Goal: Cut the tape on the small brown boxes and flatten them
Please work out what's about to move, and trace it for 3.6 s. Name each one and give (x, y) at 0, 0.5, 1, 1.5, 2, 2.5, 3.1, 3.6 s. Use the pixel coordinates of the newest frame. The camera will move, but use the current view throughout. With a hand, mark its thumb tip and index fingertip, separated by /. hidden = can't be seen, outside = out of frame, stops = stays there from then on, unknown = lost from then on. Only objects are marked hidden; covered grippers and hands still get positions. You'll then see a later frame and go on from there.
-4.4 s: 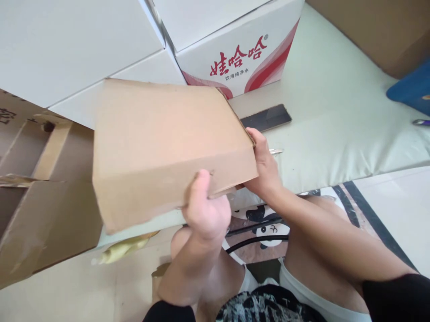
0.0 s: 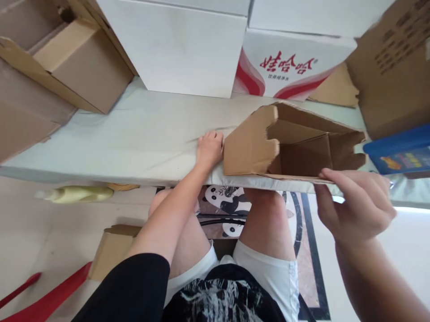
small brown cardboard box: (292, 146) (292, 164) (277, 159) (275, 163) (254, 152) (251, 144) (253, 147) (256, 146)
right hand: (318, 178)/(316, 170) (312, 189)/(328, 185) (303, 186)/(309, 188) (297, 190)/(296, 187) (284, 169)/(279, 155) (288, 150)/(276, 139) (272, 157)/(292, 131) (275, 155)/(274, 142)

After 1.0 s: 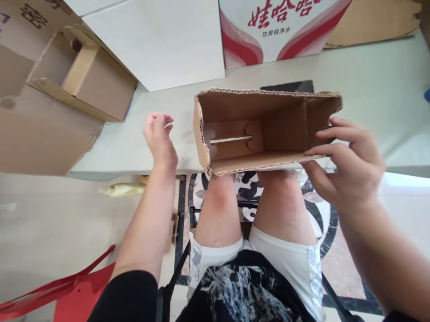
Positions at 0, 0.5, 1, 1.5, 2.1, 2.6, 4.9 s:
small brown cardboard box: (265, 131) (246, 133) (235, 127) (230, 119) (236, 123) (241, 121) (261, 117)
left hand: (162, 108)/(167, 119) (183, 120)/(183, 111) unknown
right hand: (299, 157)/(306, 158) (281, 160)/(283, 158) (271, 140)/(260, 124) (264, 116)/(251, 106) (259, 129)/(280, 92) (261, 126)/(263, 112) (307, 124)/(287, 138)

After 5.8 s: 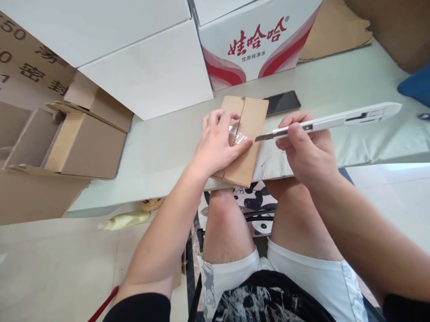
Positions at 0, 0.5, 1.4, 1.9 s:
white utility knife: (329, 122) (312, 103) (265, 90) (261, 86)
left hand: (248, 141)/(239, 121) (242, 140)/(236, 119) (239, 146)/(239, 123) (241, 144)/(240, 126)
right hand: (290, 122)/(280, 132) (252, 117)/(273, 123) (235, 116)/(252, 118) (232, 107)/(254, 110)

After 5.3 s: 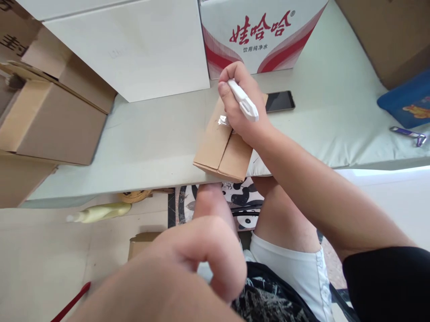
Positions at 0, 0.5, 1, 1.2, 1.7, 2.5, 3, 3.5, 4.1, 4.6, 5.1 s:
small brown cardboard box: (228, 139) (229, 138) (233, 134) (231, 134) (237, 133) (241, 132) (244, 134) (239, 136) stops
white utility knife: (243, 99) (242, 100) (257, 94) (270, 89) (265, 143) (260, 145) (327, 139) (315, 98) (300, 99) (296, 94) (288, 93)
right hand: (212, 79)/(218, 87) (217, 86)/(220, 89) (229, 74)/(225, 76) (239, 62)/(235, 63) (241, 138)/(243, 119) (244, 126)/(241, 131) (277, 120)/(276, 112) (248, 118)/(258, 127) (239, 114)/(257, 118) (247, 108)/(266, 115) (246, 119)/(257, 119)

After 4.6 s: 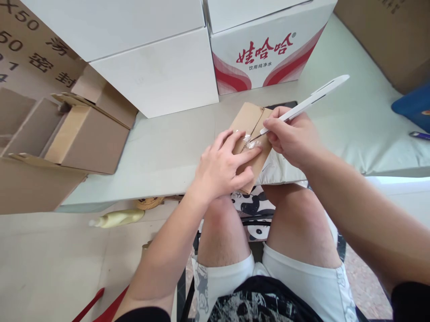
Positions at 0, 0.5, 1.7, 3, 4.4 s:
right hand: (255, 121)/(273, 127) (255, 130)/(265, 131) unknown

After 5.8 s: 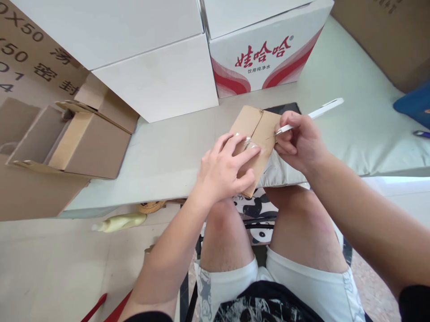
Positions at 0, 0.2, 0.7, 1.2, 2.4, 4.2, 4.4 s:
small brown cardboard box: (251, 148) (254, 148) (254, 149) (255, 149) (254, 149) (261, 150) (248, 154)
white utility knife: (310, 116) (321, 122) (294, 144) (296, 142) (293, 151) stops
left hand: (249, 169)/(258, 151) (250, 170)/(259, 151) (250, 170)/(259, 151) (250, 170)/(259, 151) (239, 158)/(256, 144) (224, 143)/(238, 135) (212, 158)/(236, 165)
right hand: (279, 118)/(289, 127) (295, 124)/(307, 128) (286, 154)/(290, 147) (294, 147)/(297, 146) (266, 158)/(268, 152) (274, 187)/(268, 182) (271, 189)/(260, 185)

